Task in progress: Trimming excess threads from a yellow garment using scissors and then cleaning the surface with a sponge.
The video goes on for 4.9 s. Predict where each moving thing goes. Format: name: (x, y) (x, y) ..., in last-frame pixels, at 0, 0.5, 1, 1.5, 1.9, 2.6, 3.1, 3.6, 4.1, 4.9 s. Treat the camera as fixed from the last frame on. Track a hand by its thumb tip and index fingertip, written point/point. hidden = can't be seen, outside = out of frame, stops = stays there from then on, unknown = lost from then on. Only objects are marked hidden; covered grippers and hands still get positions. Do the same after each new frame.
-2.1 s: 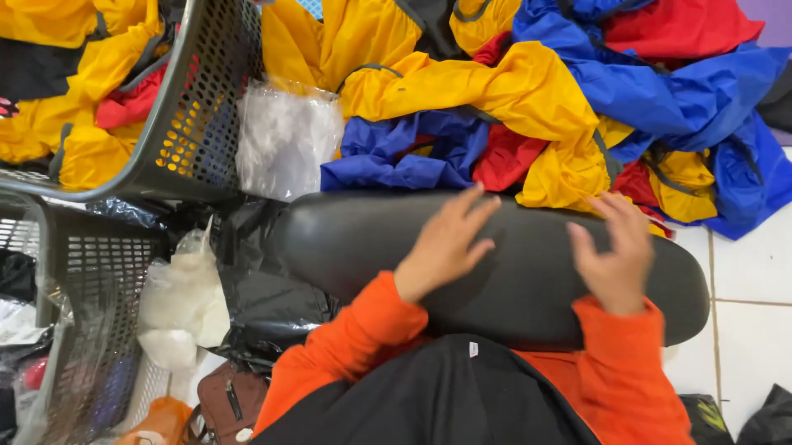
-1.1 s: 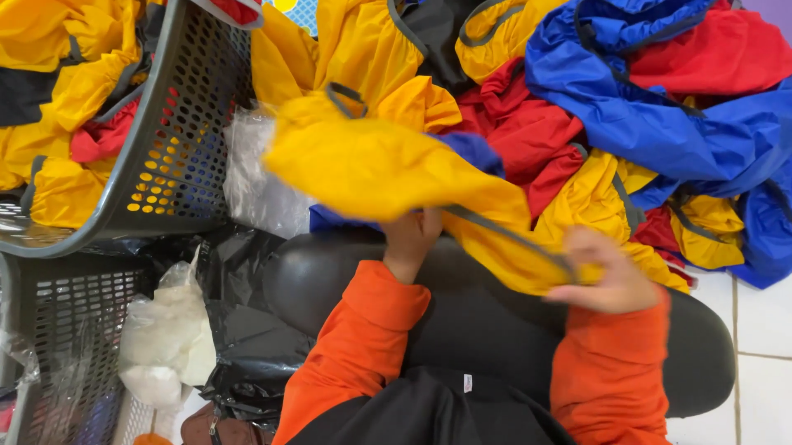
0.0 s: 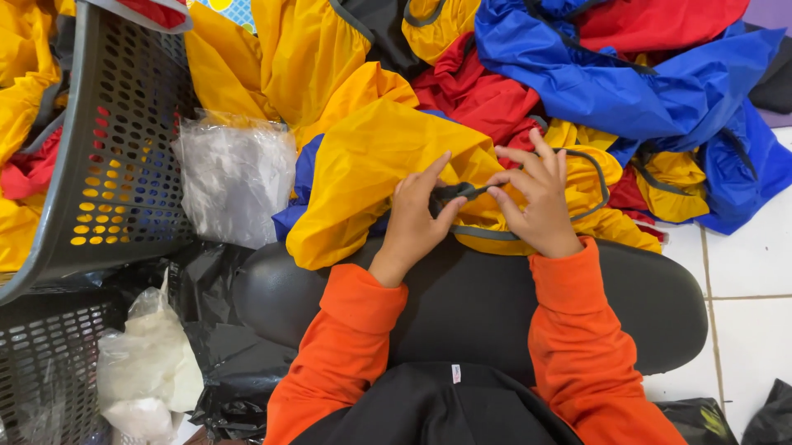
yellow garment with gray trim: (415, 173) (435, 194) (481, 214) (466, 212) (455, 203) (489, 263) (453, 227) (448, 216) (445, 215) (434, 217)
black-handled scissors: hidden hidden (600, 397) (608, 393) (582, 393) (467, 393) (388, 391) (488, 280) (491, 276) (493, 275)
left hand: (465, 200)/(452, 156) (476, 244)/(486, 221) (480, 247)/(479, 236) (486, 249)/(489, 231) (478, 229)/(477, 219) (456, 248)/(448, 234) (455, 223)/(441, 221) (477, 250)/(460, 242) (481, 257)/(471, 252) (484, 261)/(473, 252)
right hand: (490, 184)/(493, 184) (516, 228)/(517, 220) (690, 376)/(689, 384) (591, 389)/(607, 394) (666, 427)/(649, 410) (480, 399)/(472, 361) (415, 373)/(397, 361) (468, 303)/(494, 277) (475, 292)/(502, 276) (498, 296)/(510, 278)

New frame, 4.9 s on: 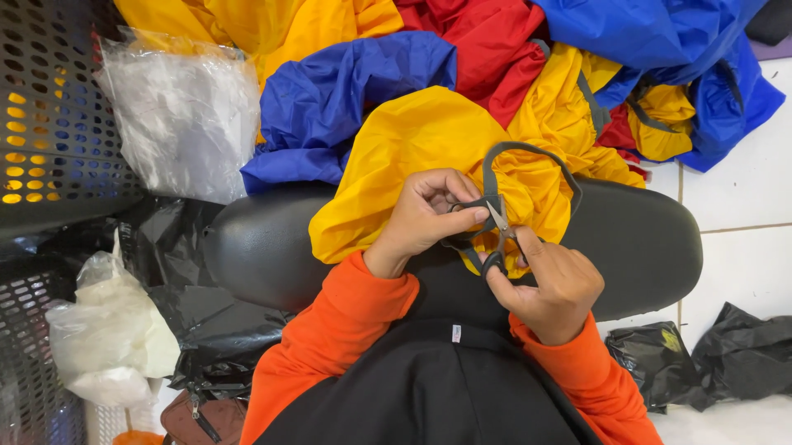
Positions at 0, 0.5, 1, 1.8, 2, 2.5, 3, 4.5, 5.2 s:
black-handled scissors: (504, 231) (496, 232) (495, 231) (499, 230) (502, 231) (546, 233) (513, 260) (498, 242) (502, 241)
right hand: (500, 252)/(514, 232) (500, 253)/(506, 228) (493, 252)/(500, 225) (492, 249)/(502, 221) (499, 250)/(505, 222) (526, 240)/(542, 217) (477, 272)/(513, 241) (483, 256)/(501, 236) (488, 252)/(502, 236)

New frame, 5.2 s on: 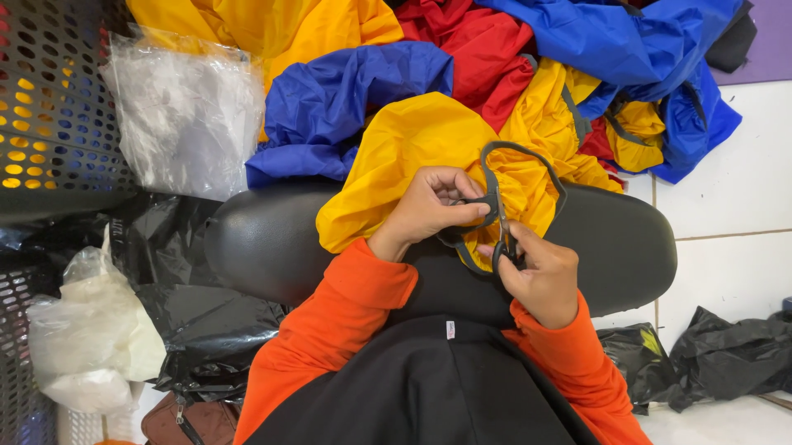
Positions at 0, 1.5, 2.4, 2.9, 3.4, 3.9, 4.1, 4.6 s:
black-handled scissors: (504, 230) (499, 234) (499, 227) (501, 228) (506, 230) (574, 232) (580, 226) (559, 208)
left hand: (487, 212)/(480, 200) (485, 202)/(477, 195) (486, 205)/(477, 196) (485, 205)/(478, 196) (486, 211)/(479, 200) (468, 182)/(463, 177) (469, 178)/(464, 154) (476, 191)/(477, 154)
right hand: (487, 245)/(500, 230) (476, 255)/(499, 234) (480, 248)/(499, 229) (485, 247)/(502, 228) (495, 243)/(505, 227) (533, 234)/(558, 218) (546, 220)/(574, 205) (545, 211)/(569, 192)

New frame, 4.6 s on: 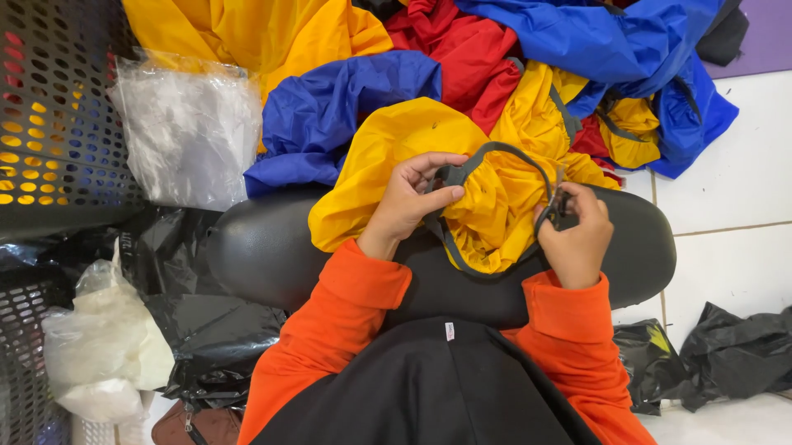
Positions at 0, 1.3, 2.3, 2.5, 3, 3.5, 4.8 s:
black-handled scissors: (553, 204) (556, 235) (516, 234) (509, 238) (506, 238) (503, 239) (522, 235)
left hand: (466, 190)/(466, 153) (478, 203)/(473, 214) (475, 195)/(469, 214) (478, 201)/(471, 206) (472, 201)/(472, 205) (473, 199)/(471, 205) (479, 199)/(476, 209)
right hand: (539, 208)/(561, 188) (534, 225)/(562, 198) (513, 236)/(532, 224) (504, 240)/(522, 229) (496, 250)/(517, 232) stops

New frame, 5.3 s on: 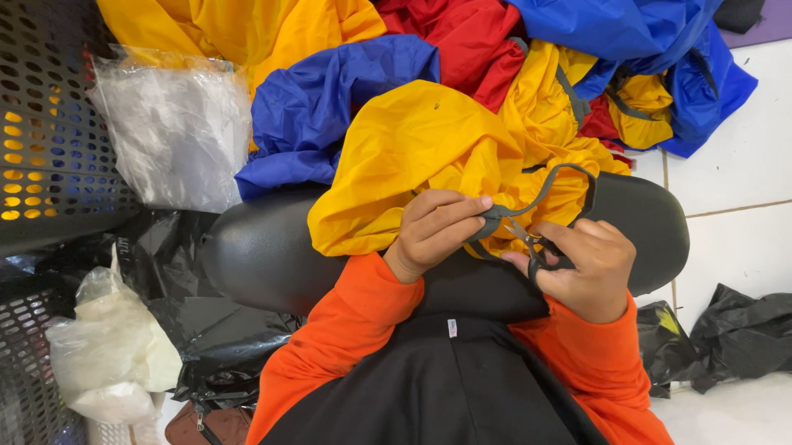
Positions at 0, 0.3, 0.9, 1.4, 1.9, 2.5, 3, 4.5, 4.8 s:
black-handled scissors: (530, 241) (530, 240) (543, 230) (538, 229) (537, 230) (539, 238) (531, 238) (525, 234) (524, 234)
left hand: (485, 217)/(487, 217) (486, 211)/(491, 215) (490, 210)/(497, 211) (494, 217)/(504, 216) (494, 216)/(502, 216) (495, 216)/(496, 221) (495, 224)/(502, 221) (498, 214)/(503, 215) (502, 224)/(505, 223)
right hand: (509, 248)/(535, 234) (536, 240)/(538, 231) (523, 234)/(566, 225) (521, 233)/(561, 231) (518, 229)/(553, 228) (513, 259)/(554, 230) (518, 254)/(542, 228) (507, 262)/(534, 236) (504, 262)/(528, 237)

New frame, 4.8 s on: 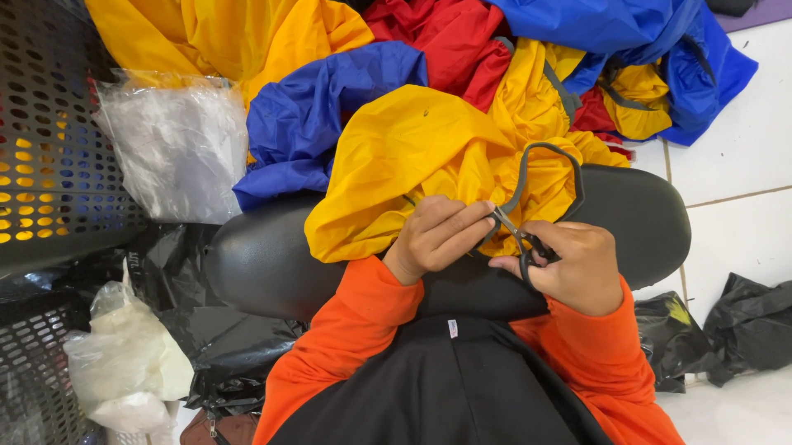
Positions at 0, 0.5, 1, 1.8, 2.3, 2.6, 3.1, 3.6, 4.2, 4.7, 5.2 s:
yellow garment with gray trim: (436, 169) (435, 170) (434, 171) (436, 171) (437, 173) (436, 173) (437, 176) (471, 171) (519, 166) (505, 227) (503, 255)
black-handled scissors: (516, 232) (518, 237) (514, 236) (513, 235) (515, 236) (577, 229) (550, 241) (656, 247) (708, 246) (720, 275) (677, 214)
left hand: (489, 223)/(493, 222) (481, 224)/(489, 218) (478, 223)/(487, 218) (481, 231)/(492, 223) (483, 228)/(492, 222) (491, 229)/(499, 224) (500, 242)/(509, 229) (487, 218)/(501, 201) (517, 227)/(506, 208) (415, 253)/(443, 236) (418, 182)/(429, 181)
right hand: (498, 261)/(521, 235) (503, 262)/(527, 238) (504, 260)/(524, 239) (497, 262)/(523, 237) (502, 258)/(527, 243) (532, 212)/(564, 193) (507, 244)/(531, 207) (617, 212)/(635, 200) (661, 213)/(692, 200) (635, 277)/(650, 250) (625, 222)/(632, 207)

